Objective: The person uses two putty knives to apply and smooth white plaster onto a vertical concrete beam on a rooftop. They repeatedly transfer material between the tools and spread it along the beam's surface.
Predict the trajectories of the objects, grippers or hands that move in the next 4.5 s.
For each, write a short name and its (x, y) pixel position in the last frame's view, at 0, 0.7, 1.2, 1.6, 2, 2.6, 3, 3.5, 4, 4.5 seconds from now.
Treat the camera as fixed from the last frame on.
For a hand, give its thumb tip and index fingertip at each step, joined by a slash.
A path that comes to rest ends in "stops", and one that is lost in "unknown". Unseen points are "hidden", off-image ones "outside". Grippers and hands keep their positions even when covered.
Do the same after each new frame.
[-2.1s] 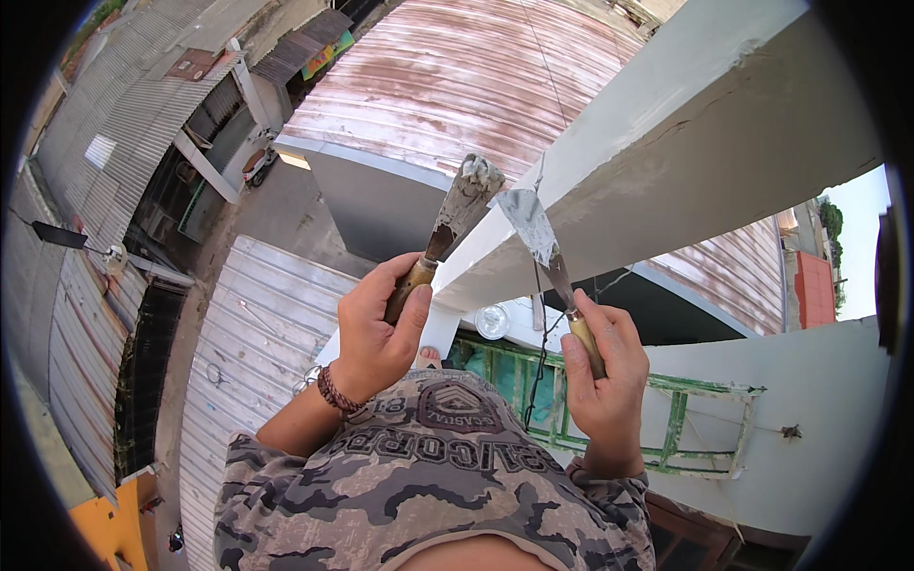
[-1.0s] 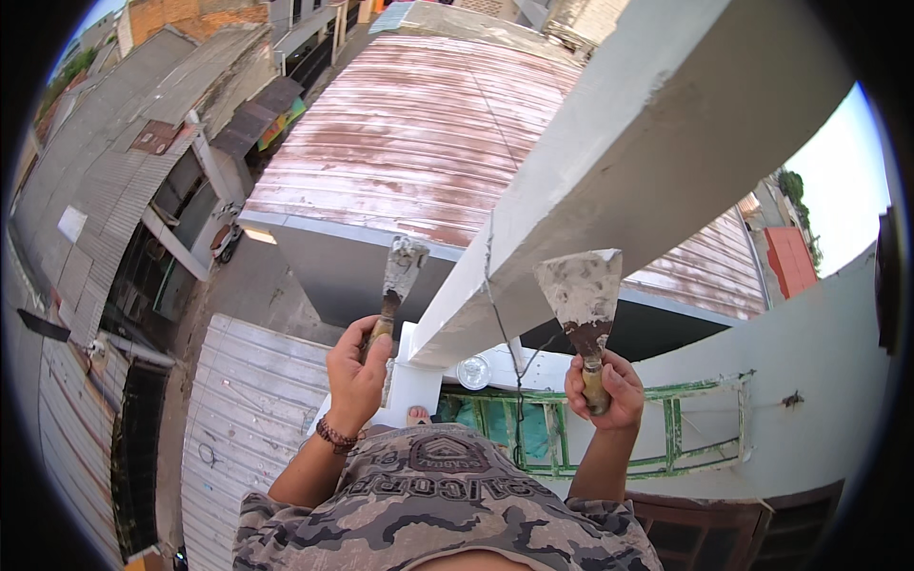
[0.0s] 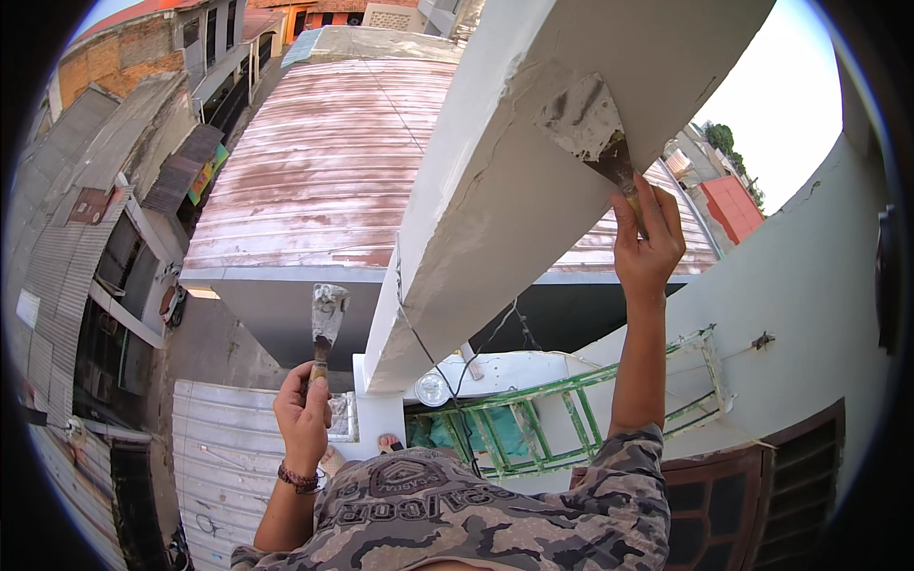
narrow putty knife: (323, 344) (328, 341) (331, 341) (325, 340) (332, 341) (321, 347) (321, 353) (314, 377) (310, 373) (286, 369)
wide putty knife: (613, 161) (632, 192) (599, 179) (592, 164) (584, 181) (598, 193) (482, 333) (420, 372) (396, 374) (420, 363)
left hand: (321, 379)/(320, 365) (326, 373)/(328, 361) (328, 374)/(329, 361) (321, 373)/(323, 362) (327, 374)/(329, 362) (316, 380)/(318, 368) (321, 393)/(320, 375) (318, 416)/(300, 391) (305, 413)/(291, 388) (288, 401)/(275, 380)
right hand: (618, 200)/(636, 178) (643, 237)/(661, 212) (605, 216)/(624, 191) (601, 198)/(617, 174) (601, 230)/(618, 199) (610, 237)/(626, 213) (505, 368)/(481, 357) (457, 407)/(444, 388) (433, 404)/(420, 392) (463, 379)/(433, 381)

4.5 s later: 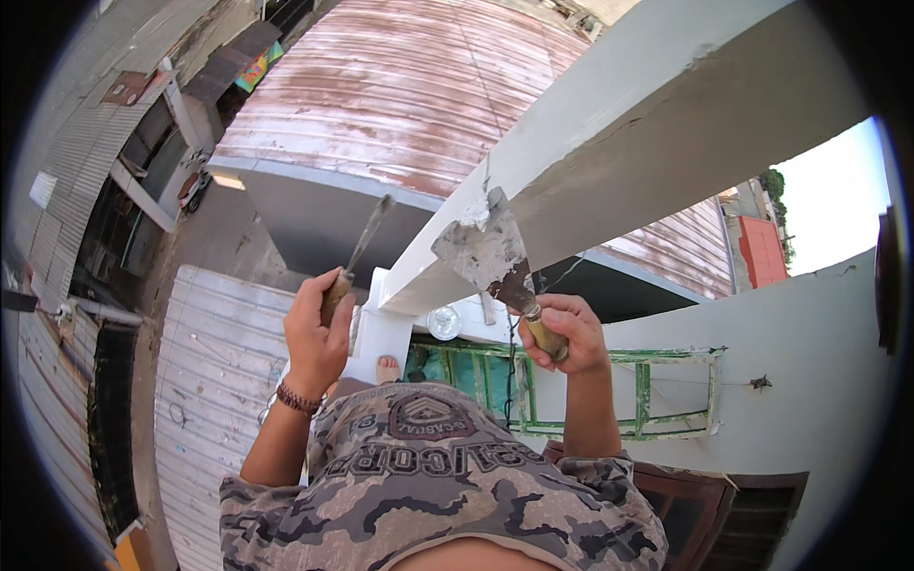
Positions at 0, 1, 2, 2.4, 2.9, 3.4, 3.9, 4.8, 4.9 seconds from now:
narrow putty knife: (356, 260) (424, 255) (417, 265) (425, 269) (424, 273) (442, 271) (445, 274) (437, 222) (473, 220)
wide putty knife: (513, 285) (778, 102) (765, 111) (735, 36) (761, 71) (669, 27) (719, 78) (776, 162) (743, 225)
left hand: (347, 297)/(340, 270) (411, 286)/(415, 278) (407, 295)/(410, 288) (414, 300)/(418, 292) (412, 303)/(417, 294) (429, 302)/(433, 291) (433, 304)/(437, 293) (429, 265)/(437, 252) (452, 261)/(463, 248)
right hand: (555, 313)/(519, 308) (814, 204)/(814, 139) (798, 233)/(794, 149) (798, 110)/(770, 55) (837, 117)/(811, 73) (727, 13)/outside (739, 59)/(732, 35) (797, 252)/(787, 213) (757, 295)/(736, 251)

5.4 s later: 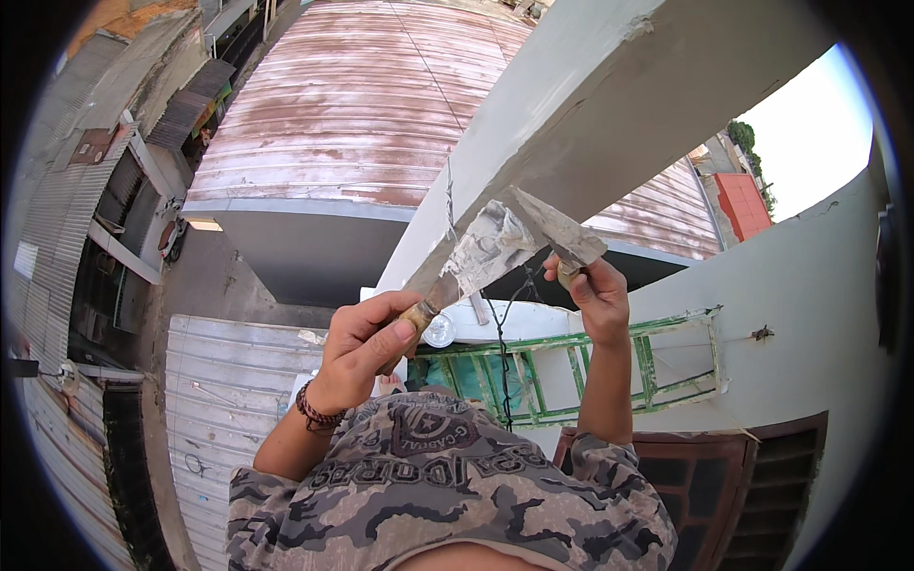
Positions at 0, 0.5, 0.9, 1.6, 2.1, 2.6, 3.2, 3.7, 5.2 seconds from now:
narrow putty knife: (446, 290) (434, 296) (416, 288) (417, 294) (405, 260) (417, 297) (392, 312) (388, 310) (393, 298)
wide putty knife: (566, 250) (553, 264) (532, 270) (533, 253) (553, 292) (541, 274) (510, 324) (496, 326) (518, 314)
left hand: (407, 325)/(427, 306) (401, 326)/(416, 310) (384, 321)/(390, 298) (383, 328)/(390, 301) (384, 301)/(381, 268) (389, 332)/(409, 317) (370, 339)/(376, 316) (362, 337)/(370, 308) (369, 332)/(374, 307)
right hand: (576, 281)/(561, 248) (561, 291)/(539, 266) (549, 300)/(528, 284) (552, 291)/(546, 269) (591, 337)/(568, 312) (555, 326)/(553, 293) (532, 368)/(523, 337) (529, 357)/(532, 327) (547, 357)/(545, 326)

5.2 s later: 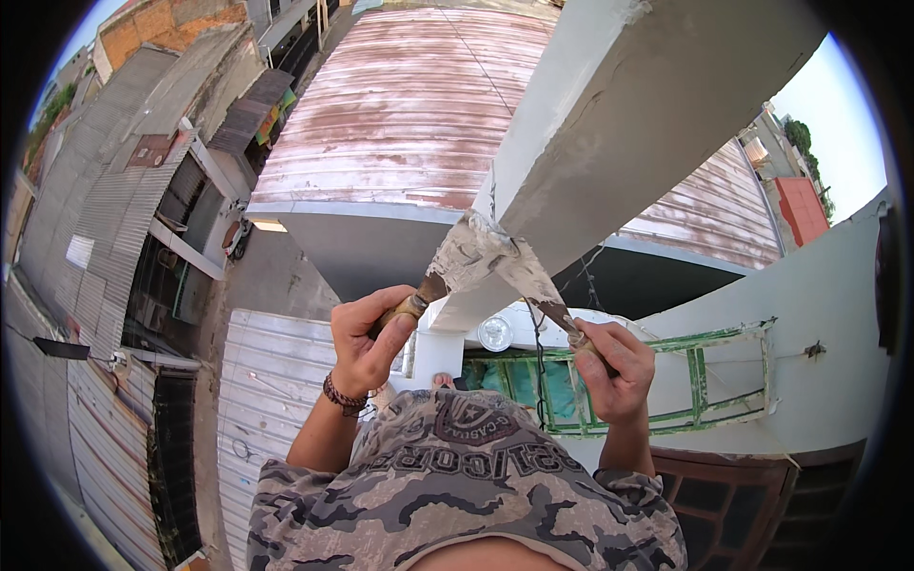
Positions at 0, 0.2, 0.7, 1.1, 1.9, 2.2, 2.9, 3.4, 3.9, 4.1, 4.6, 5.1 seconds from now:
narrow putty knife: (433, 287) (423, 268) (436, 273) (433, 272) (423, 256) (430, 244) (421, 240) (403, 239) (382, 244) (377, 243) (353, 247) (361, 243)
wide putty knife: (553, 308) (559, 301) (552, 305) (564, 292) (566, 297) (587, 293) (745, 174) (749, 122) (613, 63) (605, 36) (566, 8) (532, 15)
left hand: (407, 316)/(415, 295) (396, 302)/(404, 281) (408, 304)/(413, 284) (407, 301)/(410, 282) (409, 294)/(406, 269) (421, 287)/(412, 255) (418, 280)/(414, 258) (401, 278)/(397, 258) (381, 281)/(379, 263) (377, 279)/(375, 263) (353, 281)/(355, 269) (360, 279)/(361, 266)
right hand: (579, 353)/(578, 322) (586, 345)/(579, 316) (587, 342)/(575, 317) (596, 336)/(587, 310) (597, 333)/(582, 314) (616, 344)/(606, 310) (782, 260)/(793, 225) (771, 186)/(789, 159) (552, 82)/(581, 48) (522, 57)/(541, 16) (478, 16)/outside (439, 31)/outside

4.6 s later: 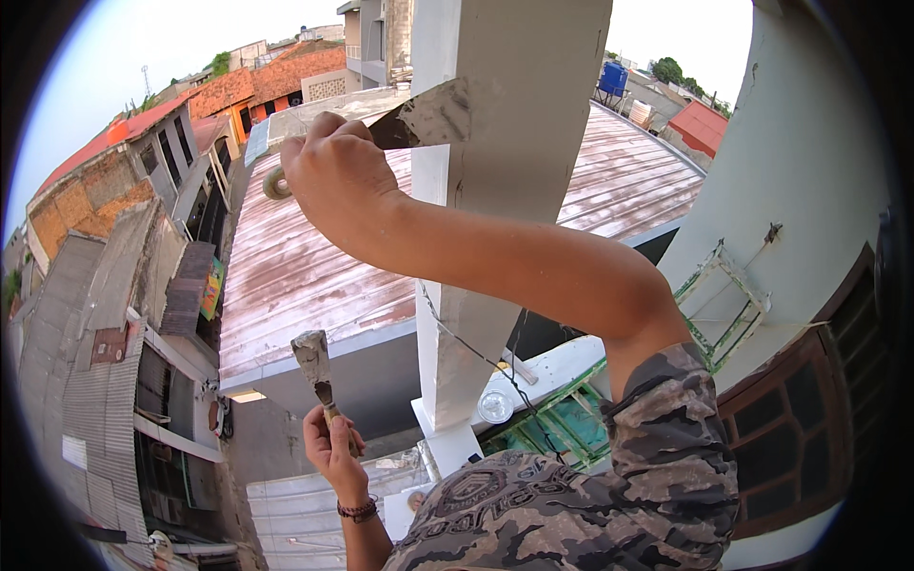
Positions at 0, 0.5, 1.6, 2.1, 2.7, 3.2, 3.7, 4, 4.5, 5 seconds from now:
narrow putty knife: (323, 390) (328, 385) (321, 389) (325, 384) (331, 384) (342, 362) (366, 199) (366, 141) (369, 124) (364, 130)
wide putty knife: (388, 131) (368, 151) (408, 117) (400, 134) (383, 134) (467, 62) (591, 188) (545, 145) (510, 124) (519, 138)
left hand: (335, 417)/(332, 407) (339, 413)/(337, 403) (333, 415)/(329, 406) (336, 412)/(334, 403) (342, 412)/(337, 402) (356, 395)/(347, 380) (352, 250)/(347, 227) (338, 169)/(335, 148) (345, 143)/(340, 121) (346, 146)/(342, 128)
right hand: (331, 173)/(330, 142) (309, 198)/(304, 170) (327, 147)/(327, 132) (321, 177)/(319, 150) (291, 172)/(294, 141) (462, 34)/outside (629, 176)/(639, 156) (573, 143)/(598, 120) (520, 133)/(564, 103) (524, 155)/(559, 124)

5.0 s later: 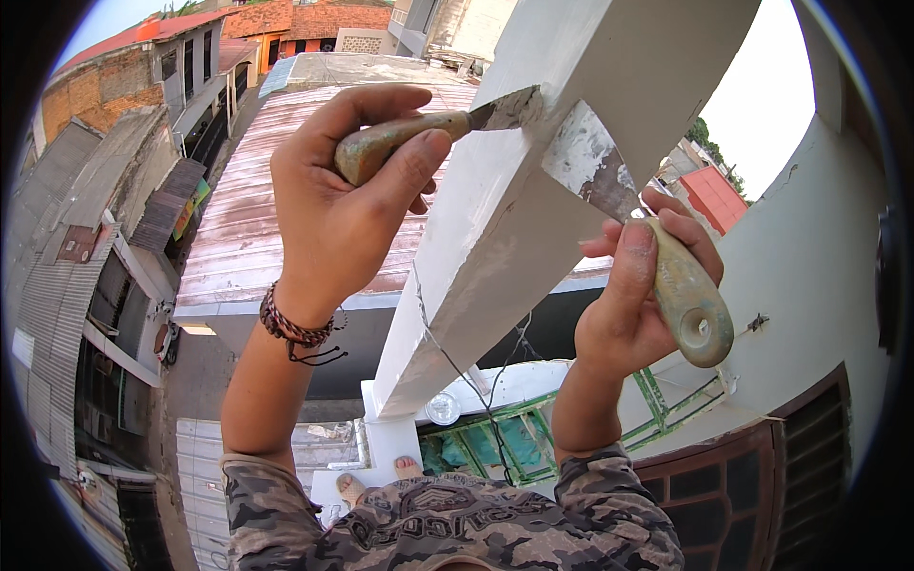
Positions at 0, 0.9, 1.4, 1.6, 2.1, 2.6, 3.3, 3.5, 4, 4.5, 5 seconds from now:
narrow putty knife: (464, 123) (464, 119) (485, 129) (500, 137) (507, 138) (494, 130) (488, 125) (488, 124) (475, 119) stops
wide putty knife: (628, 204) (629, 201) (616, 196) (585, 200) (616, 198) (619, 208) (629, 182) (622, 176) (617, 165) (638, 184) (634, 177)
left hand: (439, 135)/(433, 107) (445, 123)/(446, 103) (479, 144)/(472, 123) (504, 165)/(488, 123) (515, 168)/(495, 124) (502, 144)/(483, 126) (491, 136)/(473, 121) (488, 128)/(474, 111) (459, 112)/(454, 99) (459, 118)/(452, 102) (450, 112)/(448, 96)
right hand: (626, 224)/(674, 211) (629, 223)/(652, 208) (610, 219)/(644, 204) (563, 216)/(602, 196) (605, 224)/(645, 203) (629, 238)/(658, 216) (664, 209)/(672, 189) (661, 204)/(666, 182) (652, 193)/(651, 169) (662, 215)/(667, 193) (661, 213)/(671, 193)

